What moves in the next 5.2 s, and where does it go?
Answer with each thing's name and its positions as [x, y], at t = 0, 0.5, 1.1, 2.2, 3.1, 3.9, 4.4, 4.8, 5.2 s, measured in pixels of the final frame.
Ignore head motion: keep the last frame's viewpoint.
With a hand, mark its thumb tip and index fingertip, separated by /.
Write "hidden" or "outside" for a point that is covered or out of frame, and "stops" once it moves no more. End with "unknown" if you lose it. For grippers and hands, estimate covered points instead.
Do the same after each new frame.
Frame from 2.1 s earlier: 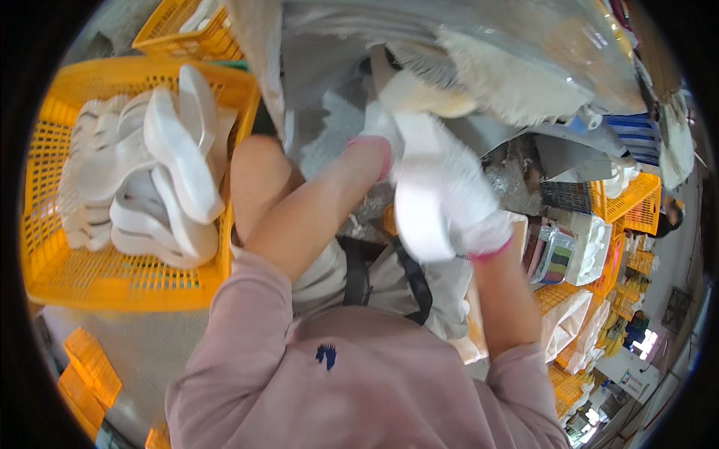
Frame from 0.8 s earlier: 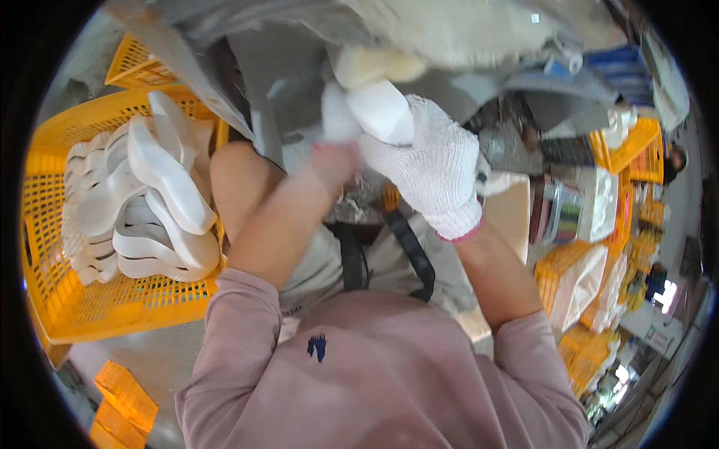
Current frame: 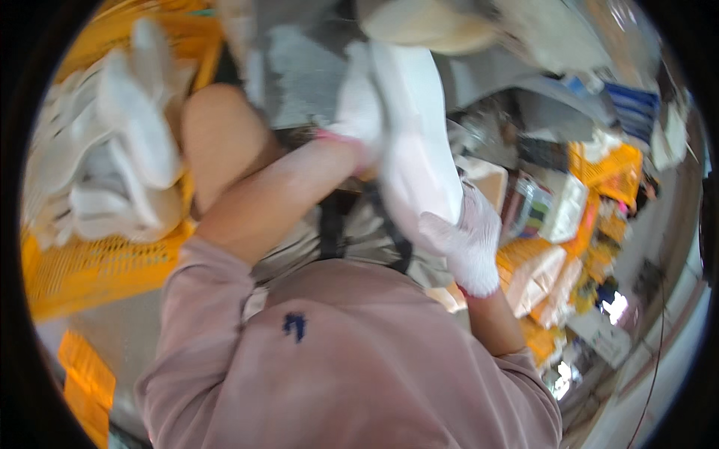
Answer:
white shoe sole: [418, 140] [482, 187] hidden hidden hidden hidden hidden hidden hidden
white shoe sole: [137, 119] [137, 119] [357, 228] [392, 63] [385, 72] [404, 128] [390, 72] [394, 129] [392, 134]
left hand: [354, 51]/[401, 53] [287, 90]/[260, 90] [276, 144]/[342, 173] [362, 60]/[332, 50] [398, 57]/[368, 64] [382, 41]/[417, 59] [380, 34]/[401, 39] [370, 31]/[398, 40] [371, 51]/[397, 51]
right hand: [432, 210]/[434, 185] [474, 240]/[497, 217] [451, 211]/[459, 175] [485, 85]/[484, 85] [479, 65]/[483, 53] [419, 181]/[412, 147] [391, 88]/[407, 74] [375, 153]/[388, 89] [377, 160]/[384, 132]

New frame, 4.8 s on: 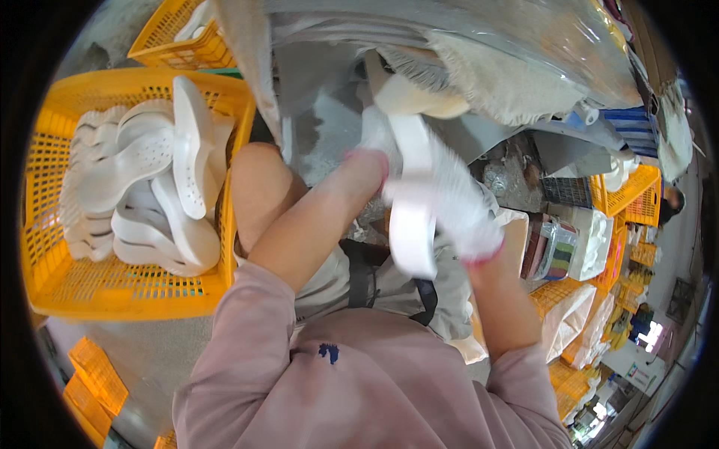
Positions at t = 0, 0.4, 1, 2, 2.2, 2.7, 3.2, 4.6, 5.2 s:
white shoe sole: [413, 185] [411, 189] [412, 134] [399, 136] [393, 132] [401, 194] [417, 190] hidden hidden
white shoe sole: [192, 147] [192, 147] [192, 147] [192, 147] [192, 147] [192, 147] [192, 147] [491, 218] [470, 140]
left hand: [385, 95]/[412, 100] [388, 113]/[411, 111] [374, 106]/[403, 104] [364, 109]/[367, 105] [376, 120]/[364, 100] [394, 122]/[398, 125] [370, 101]/[388, 105] [454, 194]/[446, 165] [443, 110]/[445, 95]
right hand: [391, 210]/[402, 150] [391, 217]/[399, 191] [402, 158]/[411, 140] [383, 153]/[393, 140] [377, 138]/[386, 132] [384, 222]/[395, 188] [414, 249]/[427, 215] [523, 274]/[527, 246] [503, 184]/[523, 150]

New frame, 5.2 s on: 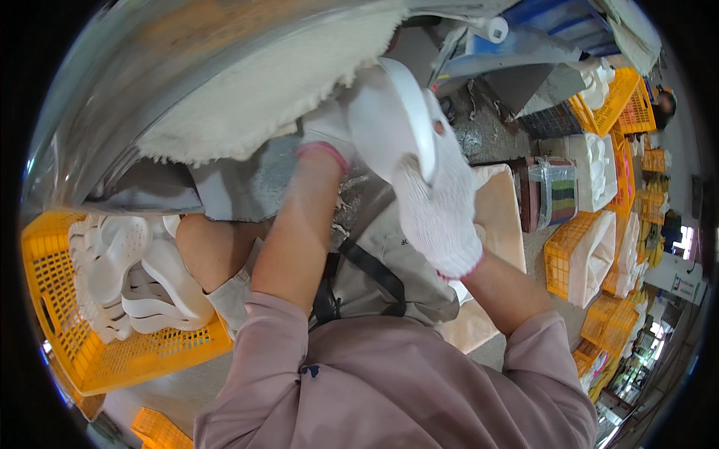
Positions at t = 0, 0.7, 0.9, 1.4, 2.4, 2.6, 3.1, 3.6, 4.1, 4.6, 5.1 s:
white shoe sole: [390, 118] [366, 122] [394, 92] [376, 175] [360, 129] [353, 160] [315, 160] [316, 134] [337, 196] [329, 196] [318, 154]
left hand: [355, 98]/[355, 81] [357, 140]/[350, 119] [359, 104]/[347, 88] [369, 130]/[370, 125] [339, 114]/[341, 117] [323, 136]/[348, 134] [284, 117]/[311, 106] [292, 124]/[290, 112] [287, 113]/[311, 98] [299, 140]/[324, 127] [289, 115]/[308, 110]
right hand: [408, 161]/[422, 111] [365, 174]/[392, 123] [391, 120]/[415, 83] [364, 157]/[387, 124] [377, 174]/[365, 135] [400, 219]/[368, 192] [331, 204]/[324, 174] [286, 167]/[302, 139] [286, 203]/[291, 186] [335, 267]/[355, 233] [295, 200]/[310, 161]

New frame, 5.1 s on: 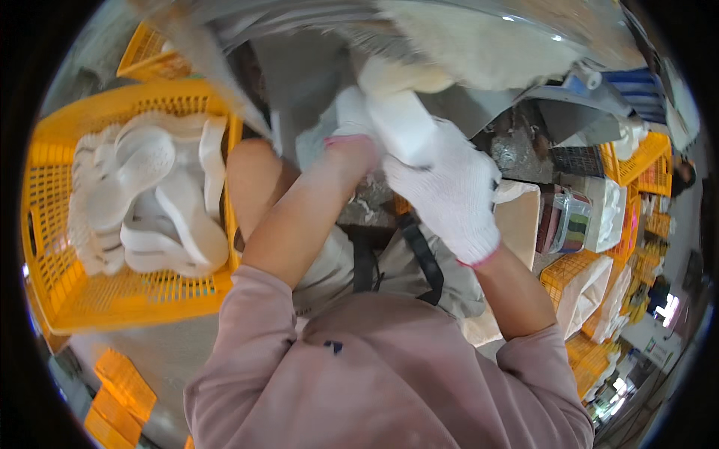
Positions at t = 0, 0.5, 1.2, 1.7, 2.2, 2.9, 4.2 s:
white shoe sole: [401, 123] [395, 101] [415, 133] [450, 184] hidden hidden hidden
white shoe sole: [211, 165] [211, 165] [211, 165] [211, 165] [203, 154] [458, 178] [445, 97]
left hand: [378, 77]/[395, 80] [352, 78]/[386, 65] [374, 76]/[398, 71] [393, 91]/[411, 85] [222, 134]/[189, 136] [405, 145]/[417, 134] [422, 104]/[429, 103]
right hand: [386, 159]/[410, 127] [375, 129]/[392, 97] [414, 203]/[422, 185] [482, 252]/[473, 225] [501, 287]/[506, 274] [502, 217]/[513, 192] [458, 157]/[474, 121]

